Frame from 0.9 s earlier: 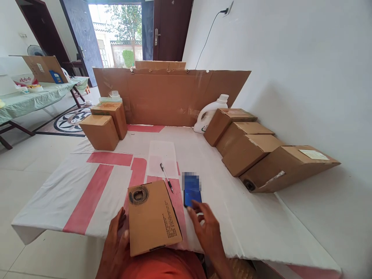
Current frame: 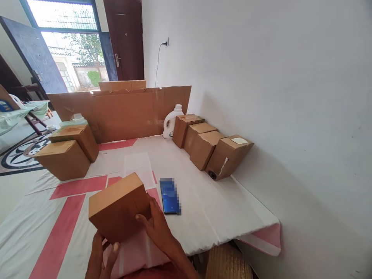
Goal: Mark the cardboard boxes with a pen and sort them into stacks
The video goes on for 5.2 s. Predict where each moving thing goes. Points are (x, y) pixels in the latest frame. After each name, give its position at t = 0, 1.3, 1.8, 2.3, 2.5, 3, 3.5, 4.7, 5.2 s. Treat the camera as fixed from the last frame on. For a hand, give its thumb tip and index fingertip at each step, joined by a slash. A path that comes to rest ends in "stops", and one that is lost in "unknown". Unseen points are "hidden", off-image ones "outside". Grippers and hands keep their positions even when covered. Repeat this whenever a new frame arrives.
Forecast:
cardboard box with printed text and dark round mark: (120, 208) (213, 180) stops
small cardboard box with torn corner: (63, 160) (63, 160) (63, 160) (67, 164) (84, 182) (93, 215) (90, 209) outside (94, 271)
left hand: (117, 238)/(109, 216) (159, 169)/(142, 157) (51, 156)/(48, 157) (56, 181)/(68, 179) (84, 219)/(85, 206) (90, 251)/(82, 227) unknown

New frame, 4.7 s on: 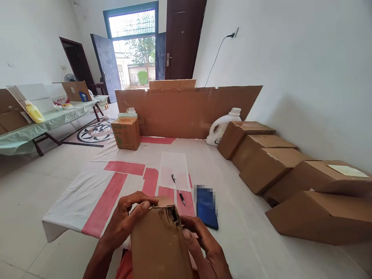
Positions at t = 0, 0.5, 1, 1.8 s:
small cardboard box with torn corner: (160, 243) (153, 234) (155, 229) (155, 238)
clear pen with black grip: (178, 189) (178, 189) (178, 188) (218, 228)
left hand: (149, 201)/(158, 202) (157, 215)/(156, 209) (149, 203)/(153, 198) (151, 207)/(159, 203)

